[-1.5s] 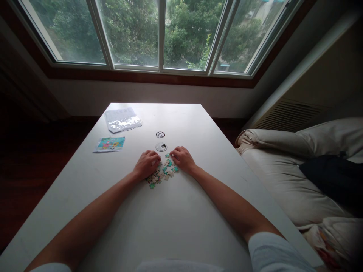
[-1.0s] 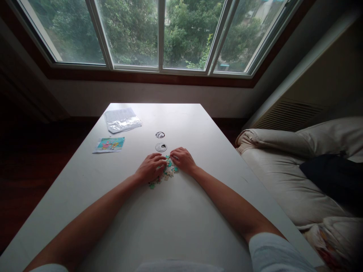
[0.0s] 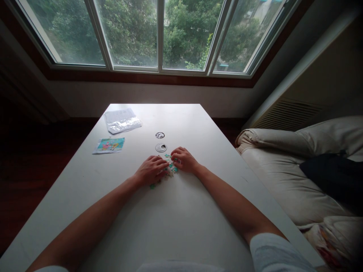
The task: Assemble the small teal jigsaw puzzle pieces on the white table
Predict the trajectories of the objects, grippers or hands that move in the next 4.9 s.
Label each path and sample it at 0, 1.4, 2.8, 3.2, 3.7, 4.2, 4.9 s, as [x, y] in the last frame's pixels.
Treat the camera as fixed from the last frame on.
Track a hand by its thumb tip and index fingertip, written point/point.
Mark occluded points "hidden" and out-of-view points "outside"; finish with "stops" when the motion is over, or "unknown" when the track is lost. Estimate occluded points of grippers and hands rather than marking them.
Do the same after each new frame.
left hand: [166, 171]/[171, 166] [166, 171]/[170, 166] [164, 168]/[168, 166] [161, 164]/[165, 158] [161, 165]/[164, 161] [161, 165]/[164, 162] [157, 166]/[164, 164]
right hand: [175, 162]/[173, 162] [172, 165]/[173, 162] [179, 152]/[178, 153] [177, 159]/[180, 159] [175, 159]/[178, 158] [177, 158]/[177, 158] [178, 164]/[177, 165]

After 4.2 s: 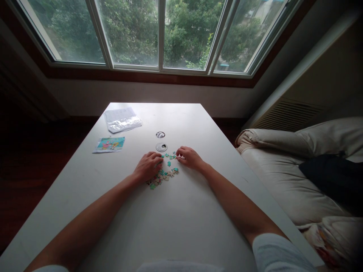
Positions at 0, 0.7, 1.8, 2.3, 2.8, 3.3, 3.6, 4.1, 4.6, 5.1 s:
pile of small teal jigsaw pieces: [163, 174] [162, 174] [162, 176] [162, 176] [162, 177] [161, 177] [161, 177] [160, 178] [156, 176] [156, 177]
left hand: [161, 164]/[164, 162] [157, 165]/[164, 163] [162, 167]/[164, 165] [164, 170]/[166, 169] [163, 171]/[165, 169] [163, 170]/[163, 170] [162, 169]/[163, 169] [161, 170]/[162, 171] [150, 155]/[151, 156] [153, 157]/[156, 157]
right hand: [178, 158]/[178, 158] [179, 164]/[177, 164] [179, 165]/[176, 163] [178, 170]/[176, 168] [174, 161]/[172, 162] [169, 159]/[168, 160] [170, 160]/[169, 161] [173, 174]/[174, 172] [172, 170]/[171, 171] [167, 171]/[166, 170]

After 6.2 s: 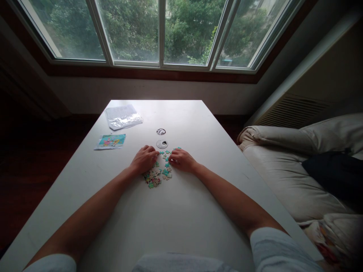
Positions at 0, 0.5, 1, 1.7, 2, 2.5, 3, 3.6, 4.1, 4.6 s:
left hand: [157, 157]/[161, 155] [155, 156]/[158, 152] [155, 157]/[157, 148] [155, 152]/[157, 146] [148, 156]/[153, 149] [151, 156]/[154, 147] [153, 155]/[154, 147] [154, 156]/[154, 155] [151, 156]/[150, 155] [149, 154]/[153, 155]
right hand: [170, 161]/[170, 162] [166, 164]/[166, 158] [167, 159]/[169, 148] [169, 154]/[171, 145] [172, 162]/[171, 147] [173, 160]/[171, 147] [170, 159]/[166, 153] [164, 162]/[161, 158] [167, 158]/[167, 159] [170, 154]/[169, 154]

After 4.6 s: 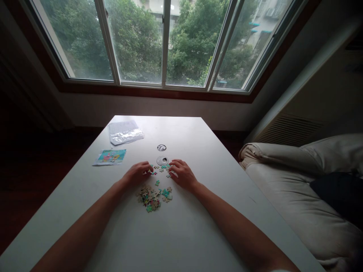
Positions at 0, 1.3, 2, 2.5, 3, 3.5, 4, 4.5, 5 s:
pile of small teal jigsaw pieces: [155, 193] [155, 192] [159, 187] [165, 183] [166, 181] [166, 182] [164, 183] stops
left hand: [149, 173]/[152, 173] [155, 175]/[157, 176] [155, 217]/[162, 192] [164, 200]/[169, 182] [162, 200]/[169, 189] [162, 198]/[169, 193] [160, 192]/[163, 190] [161, 192]/[164, 190] [156, 185]/[159, 180]
right hand: [171, 173]/[170, 173] [171, 190]/[169, 189] [172, 176]/[171, 175] [173, 190]/[172, 185] [177, 187]/[177, 185] [180, 183]/[178, 184] [167, 204]/[169, 198] [172, 186]/[173, 188] [172, 187]/[171, 188]

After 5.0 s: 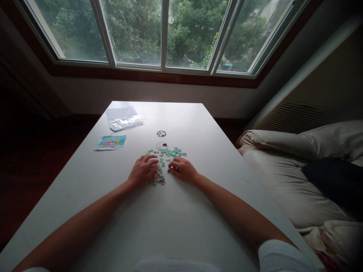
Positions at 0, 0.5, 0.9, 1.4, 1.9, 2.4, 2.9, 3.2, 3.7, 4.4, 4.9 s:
left hand: [156, 166]/[159, 162] [149, 162]/[153, 163] [153, 166]/[156, 165] [154, 166]/[157, 163] [147, 162]/[149, 162] [151, 164]/[152, 163] [155, 166]/[156, 165] [155, 165]/[155, 165] [155, 167]/[155, 165] [153, 163]/[153, 164] [158, 169]/[162, 164]
right hand: [171, 169]/[171, 170] [172, 167]/[170, 164] [166, 180]/[161, 176] [167, 176]/[165, 173] [167, 175]/[165, 174] [173, 169]/[173, 170] [165, 178]/[159, 171] [165, 177]/[159, 171] [169, 169]/[161, 161] [169, 169]/[163, 160] [170, 167]/[164, 162]

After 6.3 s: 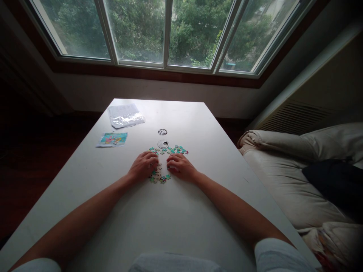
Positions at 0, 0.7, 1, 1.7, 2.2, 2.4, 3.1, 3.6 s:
left hand: [156, 163]/[160, 163] [152, 160]/[155, 159] [152, 160]/[153, 158] [155, 163]/[157, 165] [155, 162]/[160, 161] [154, 161]/[159, 159] [155, 163]/[158, 162] [157, 166]/[160, 166]
right hand: [169, 169]/[168, 168] [173, 161]/[171, 162] [169, 170]/[165, 166] [167, 178]/[159, 175] [168, 173]/[163, 172] [168, 172]/[164, 170] [169, 168]/[164, 166] [169, 168]/[165, 166]

